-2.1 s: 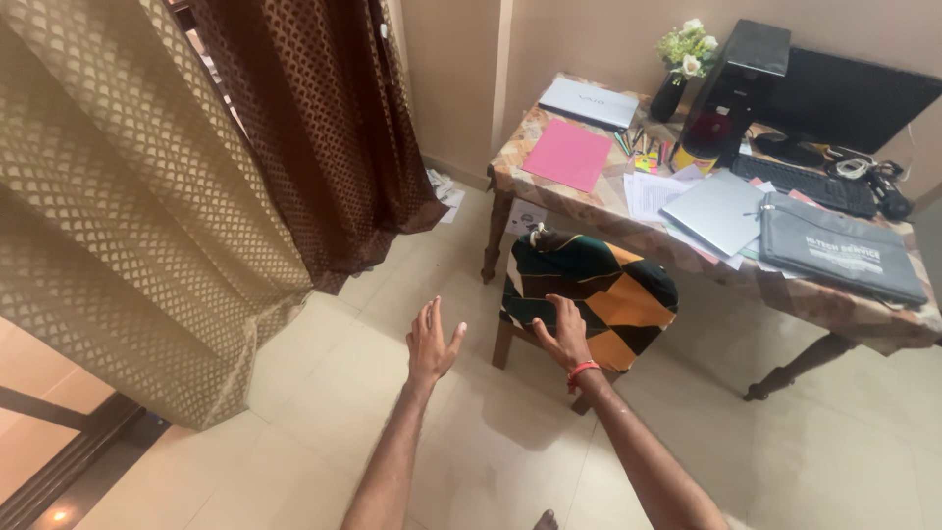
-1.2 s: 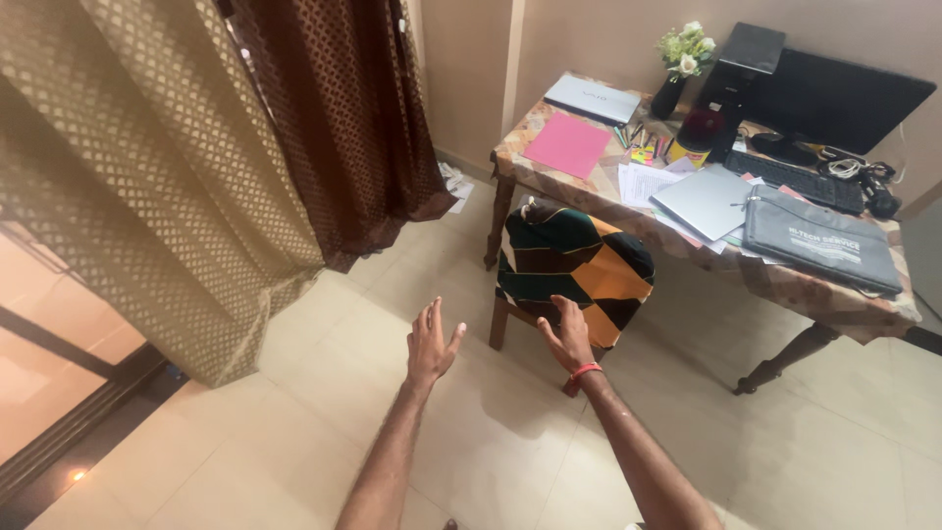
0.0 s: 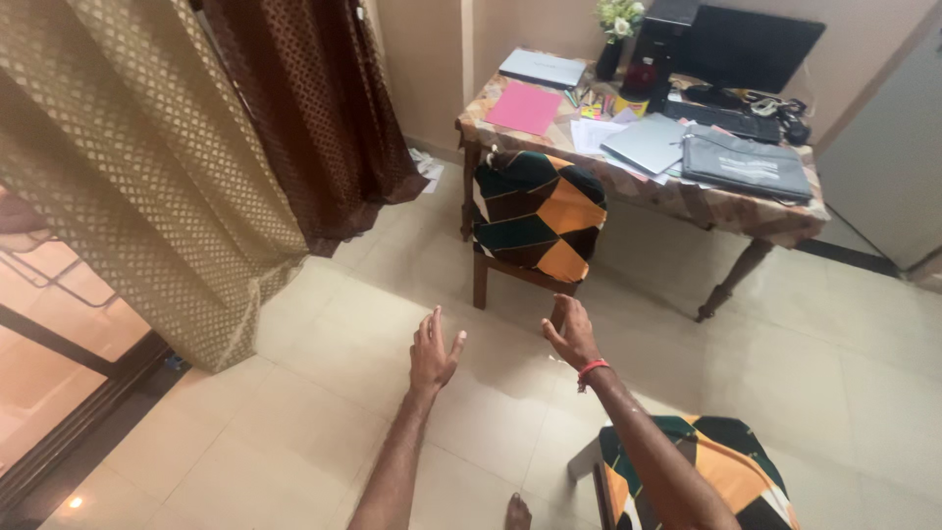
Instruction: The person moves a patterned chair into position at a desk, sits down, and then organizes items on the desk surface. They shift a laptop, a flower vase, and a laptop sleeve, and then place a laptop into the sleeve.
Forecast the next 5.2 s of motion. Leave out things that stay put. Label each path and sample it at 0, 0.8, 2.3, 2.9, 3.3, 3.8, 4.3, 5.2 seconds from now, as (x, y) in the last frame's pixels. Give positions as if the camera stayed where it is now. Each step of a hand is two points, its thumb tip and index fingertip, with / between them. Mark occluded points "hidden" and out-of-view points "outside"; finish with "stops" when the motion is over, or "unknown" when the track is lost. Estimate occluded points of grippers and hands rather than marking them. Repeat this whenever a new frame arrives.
patterned chair: (689, 478) (689, 478) (689, 478) outside outside outside outside outside
left hand: (462, 335)/(436, 307) (538, 402)/(508, 366) outside outside outside outside outside outside
right hand: (545, 322)/(558, 297) (634, 400)/(647, 372) outside outside outside outside outside outside

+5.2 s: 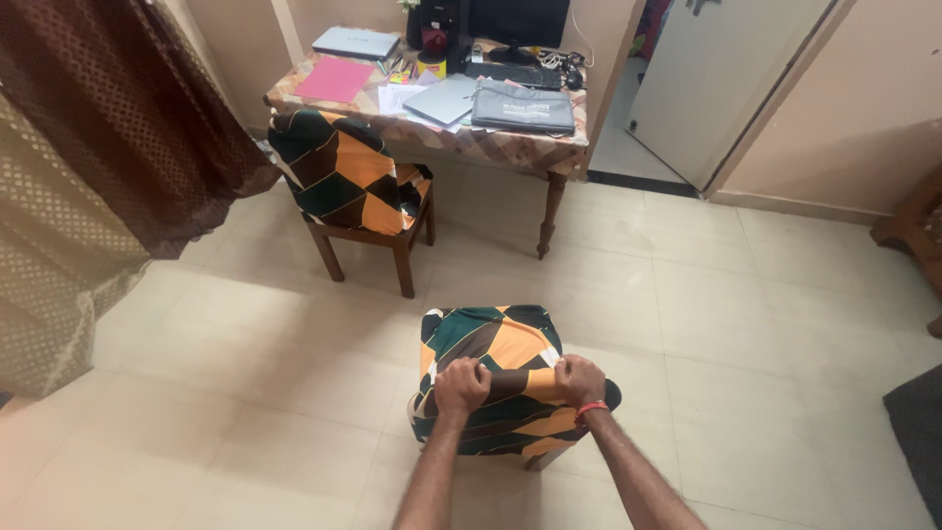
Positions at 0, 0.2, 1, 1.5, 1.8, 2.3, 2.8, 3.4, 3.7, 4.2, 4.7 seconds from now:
patterned chair: (508, 384) (503, 377) (509, 351) (509, 343) (507, 336) (509, 328) (500, 315) (492, 306) (489, 301) (488, 291) (489, 278)
left hand: (481, 365)/(476, 367) (478, 358)/(473, 363) (483, 333)/(471, 302) (480, 326)/(454, 292) (477, 318)/(459, 282) (481, 305)/(466, 271) (478, 290)/(462, 259) (476, 280)/(458, 252) (474, 274)/(457, 246) (474, 265)/(458, 238) (476, 253)/(460, 227)
right hand: (561, 360)/(559, 361) (556, 355)/(553, 357) (554, 329)/(552, 305) (549, 317)/(553, 289) (550, 307)/(553, 286) (540, 294)/(541, 276) (532, 283)/(535, 268) (515, 286)/(517, 266) (530, 274)/(534, 257) (526, 264)/(531, 242) (528, 254)/(533, 233)

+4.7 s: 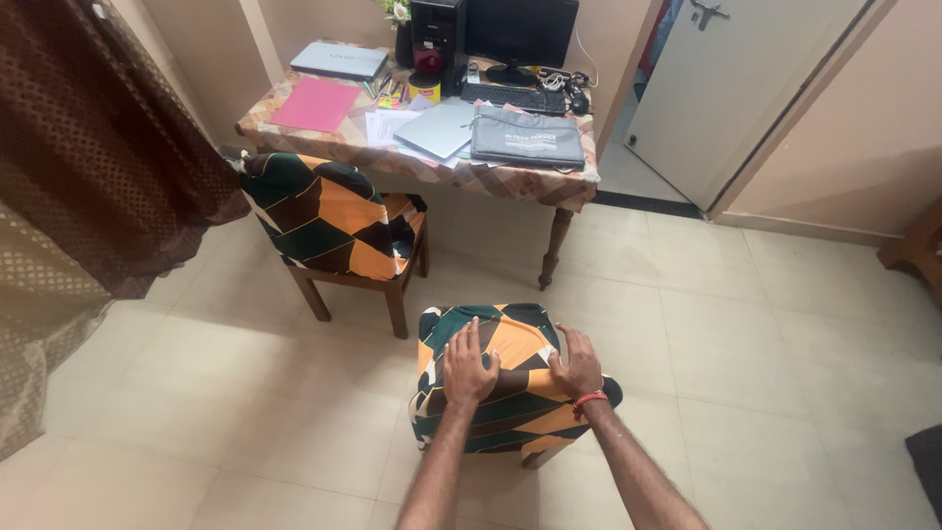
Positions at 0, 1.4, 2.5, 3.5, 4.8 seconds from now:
patterned chair: (509, 381) (506, 343) (507, 323) (497, 302) (488, 285)
left hand: (494, 351)/(473, 318) (485, 315)/(466, 284) (483, 297)/(466, 267) (478, 277)/(464, 249) (471, 259)/(460, 233)
right hand: (556, 352)/(560, 325) (543, 319)/(551, 289) (541, 300)/(546, 274) (533, 279)/(541, 258) (524, 262)/(534, 242)

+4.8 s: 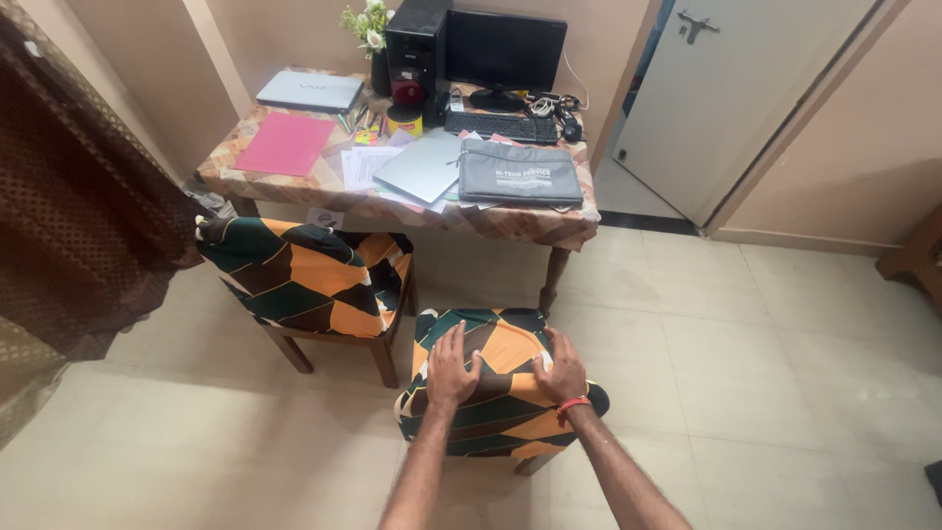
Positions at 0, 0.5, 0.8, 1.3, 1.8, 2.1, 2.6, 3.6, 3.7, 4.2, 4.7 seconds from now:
patterned chair: (497, 386) (494, 375) (496, 367) (499, 357) (500, 351) (499, 346) (500, 332) (501, 311) (501, 309) (497, 305) (493, 298)
left hand: (475, 353)/(459, 321) (474, 346)/(459, 314) (477, 338)/(462, 308) (479, 329)/(466, 302) (477, 324)/(465, 297) (477, 318)/(464, 292) (477, 305)/(465, 282) (478, 287)/(466, 262) (479, 287)/(467, 262) (477, 280)/(467, 257) (473, 274)/(464, 250)
right hand: (539, 356)/(548, 329) (537, 345)/(546, 320) (539, 338)/(547, 314) (540, 331)/(548, 306) (539, 324)/(546, 301) (537, 318)/(545, 295) (537, 305)/(543, 282) (535, 286)/(541, 266) (535, 284)/(541, 265) (532, 280)/(539, 262) (529, 274)/(536, 256)

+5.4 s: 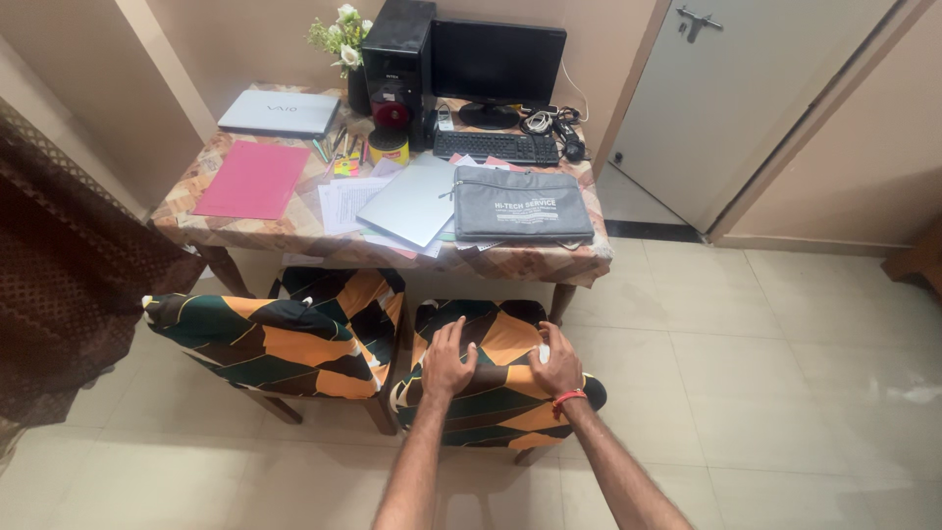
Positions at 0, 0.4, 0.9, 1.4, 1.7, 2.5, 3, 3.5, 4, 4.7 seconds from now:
patterned chair: (496, 377) (493, 374) (493, 372) (494, 365) (495, 359) (497, 350) stops
left hand: (470, 346)/(459, 317) (469, 342)/(459, 313) (469, 338)/(459, 310) (471, 331)/(461, 304) (472, 324)/(462, 298) (472, 314)/(462, 288) (471, 313)/(462, 288) (472, 313)/(460, 287) (475, 309)/(451, 289) (437, 315)/(407, 294)
right hand: (535, 348)/(542, 325) (533, 344)/(541, 321) (533, 341)/(542, 319) (534, 335)/(543, 312) (534, 330)/(543, 306) (534, 319)/(541, 297) (534, 317)/(541, 295) (532, 317)/(539, 295) (528, 315)/(537, 292) (509, 300)/(516, 277)

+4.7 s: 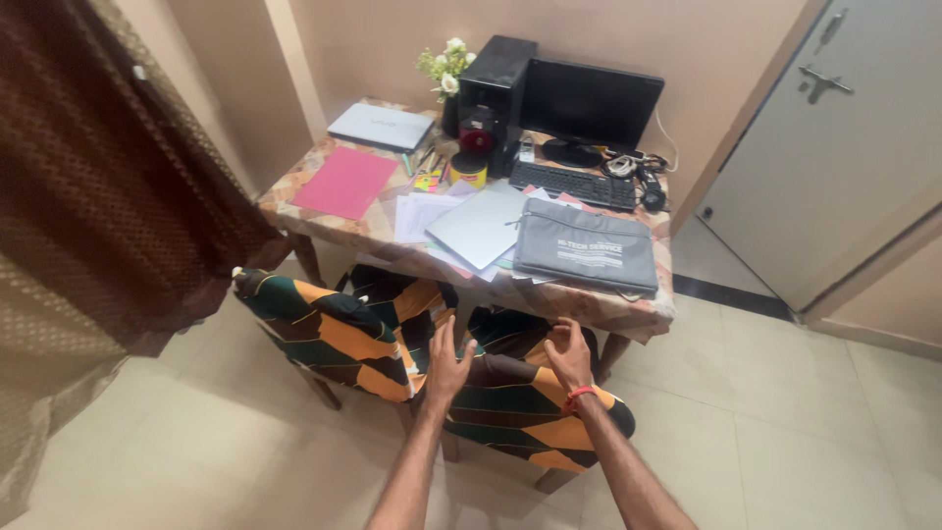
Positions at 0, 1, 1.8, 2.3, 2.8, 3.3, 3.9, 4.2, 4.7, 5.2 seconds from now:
left hand: (475, 341)/(451, 315) (343, 320)/(321, 293) (282, 309)/(264, 286) (257, 279)/(235, 258) (257, 252)/(239, 235) (257, 234)/(247, 221) (241, 219)/(236, 205) (224, 210)/(221, 196) (217, 213)/(215, 198) (232, 206)/(227, 187)
right hand: (549, 341)/(560, 320) (429, 312)/(443, 282) (369, 297)/(383, 270) (342, 264)/(354, 239) (341, 236)/(352, 210) (338, 227)/(348, 205) (321, 214)/(334, 192) (299, 207)/(315, 187) (286, 206)/(302, 187) (297, 192)/(314, 173)

